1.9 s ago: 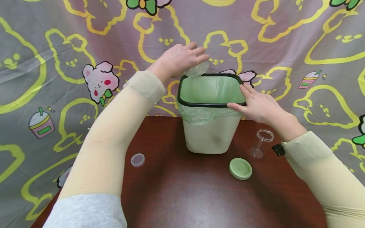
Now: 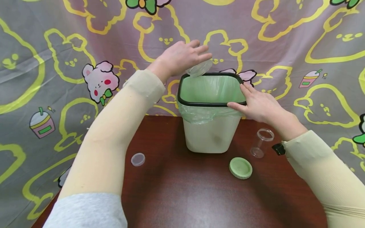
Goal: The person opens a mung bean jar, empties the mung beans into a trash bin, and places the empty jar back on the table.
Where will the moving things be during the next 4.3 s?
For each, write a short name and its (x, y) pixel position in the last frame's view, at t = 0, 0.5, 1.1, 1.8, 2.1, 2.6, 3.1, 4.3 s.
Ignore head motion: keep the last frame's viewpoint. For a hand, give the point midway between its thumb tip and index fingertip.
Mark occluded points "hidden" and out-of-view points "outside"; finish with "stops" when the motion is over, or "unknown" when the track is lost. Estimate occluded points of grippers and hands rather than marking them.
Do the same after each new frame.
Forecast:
short clear mung bean jar: (197, 63) (197, 63) (198, 65) (198, 63) (199, 61) (197, 66) (195, 60) (171, 59)
left hand: (199, 56) (199, 57) (199, 60) (199, 58) (199, 54) (198, 61) (194, 53) (174, 57)

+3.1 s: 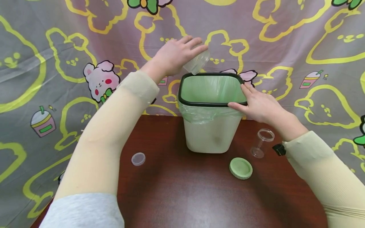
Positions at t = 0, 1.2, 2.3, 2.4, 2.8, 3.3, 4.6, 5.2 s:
short clear mung bean jar: (196, 60) (172, 59) (151, 101) (150, 105) (149, 116) (154, 127) (151, 134) (151, 137)
left hand: (195, 53) (175, 58) (153, 100) (152, 104) (149, 116) (154, 127) (152, 134) (152, 138)

